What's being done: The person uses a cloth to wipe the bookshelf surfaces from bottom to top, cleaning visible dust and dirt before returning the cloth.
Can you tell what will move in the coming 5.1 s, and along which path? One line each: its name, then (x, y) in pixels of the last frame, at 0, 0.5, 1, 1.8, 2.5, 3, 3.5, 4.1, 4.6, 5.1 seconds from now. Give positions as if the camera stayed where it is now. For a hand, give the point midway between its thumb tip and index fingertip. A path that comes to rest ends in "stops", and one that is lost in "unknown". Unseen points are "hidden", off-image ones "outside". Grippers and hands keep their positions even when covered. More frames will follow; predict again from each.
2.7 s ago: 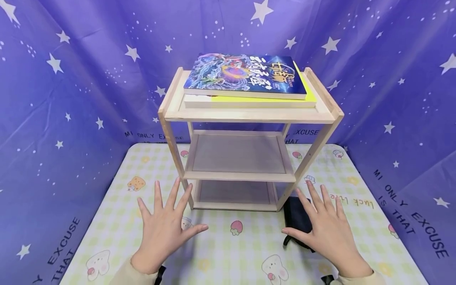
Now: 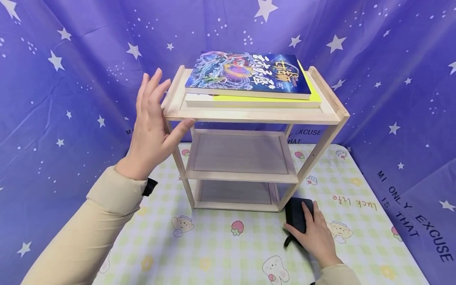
black folded cloth: (301, 223) (301, 223) (300, 222) (301, 222) (301, 222) (299, 221) (298, 223) (293, 229) (281, 225) (276, 223)
right hand: (301, 215) (300, 216) (299, 217) (304, 217) (304, 218) (302, 218) (304, 221) (299, 228) (288, 226) (283, 224)

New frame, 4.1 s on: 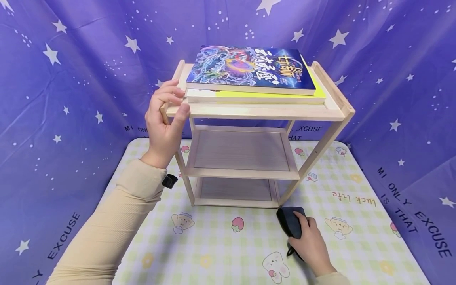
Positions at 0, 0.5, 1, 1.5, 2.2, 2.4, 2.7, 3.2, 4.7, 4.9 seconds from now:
black folded cloth: (294, 226) (282, 222) (277, 220) (272, 212) (264, 200) (262, 197) (262, 198) (263, 201) (253, 200) (251, 200)
right hand: (300, 225) (289, 223) (284, 221) (279, 213) (269, 202) (267, 200) (266, 200) (267, 202) (257, 201) (255, 201)

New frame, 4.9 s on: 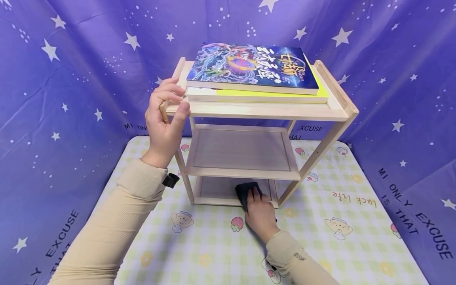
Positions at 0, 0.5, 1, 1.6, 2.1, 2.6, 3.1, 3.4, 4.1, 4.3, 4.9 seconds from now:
black folded cloth: (251, 199) (245, 199) (240, 198) (233, 198) (228, 197) (222, 197) (218, 196) (217, 196) stops
right hand: (255, 201) (249, 201) (243, 200) (236, 200) (231, 200) (226, 200) (221, 199) (219, 198) (212, 203) stops

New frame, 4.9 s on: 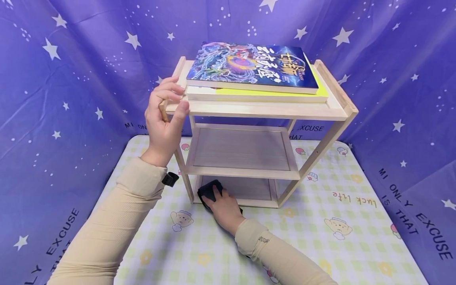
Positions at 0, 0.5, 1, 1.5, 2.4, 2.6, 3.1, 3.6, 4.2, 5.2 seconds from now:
black folded cloth: (214, 196) (214, 197) (218, 197) (222, 197) (228, 198) (229, 198) (232, 199) (235, 199) (239, 199) (247, 200)
right hand: (213, 201) (214, 202) (220, 203) (224, 205) (230, 205) (231, 205) (235, 205) (238, 204) (242, 205) (250, 204)

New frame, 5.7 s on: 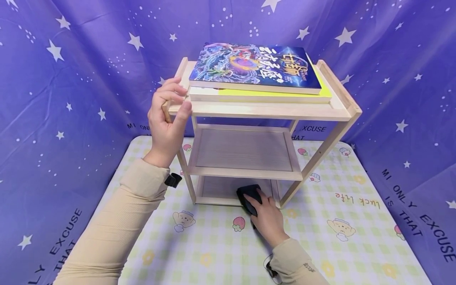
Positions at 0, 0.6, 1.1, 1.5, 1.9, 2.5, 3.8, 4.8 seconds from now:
black folded cloth: (252, 201) (256, 202) (261, 203) (263, 203) (263, 203) (265, 203) (259, 203) (253, 203)
right hand: (255, 205) (260, 205) (264, 206) (266, 205) (264, 206) (266, 206) (260, 205) (254, 206)

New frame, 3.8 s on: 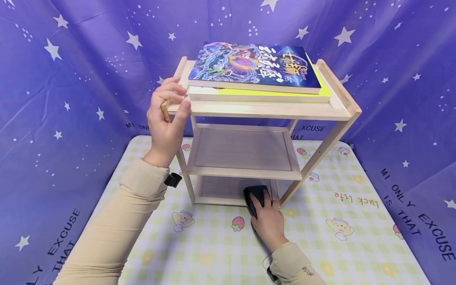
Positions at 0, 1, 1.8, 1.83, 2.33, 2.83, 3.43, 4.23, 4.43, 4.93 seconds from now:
black folded cloth: (258, 203) (253, 203) (249, 202) (249, 202) (246, 202) (243, 202) (240, 202) (236, 202) (234, 201) (232, 200)
right hand: (260, 205) (253, 206) (250, 206) (250, 206) (246, 207) (240, 208) (238, 209) (236, 206) (235, 206) (232, 206)

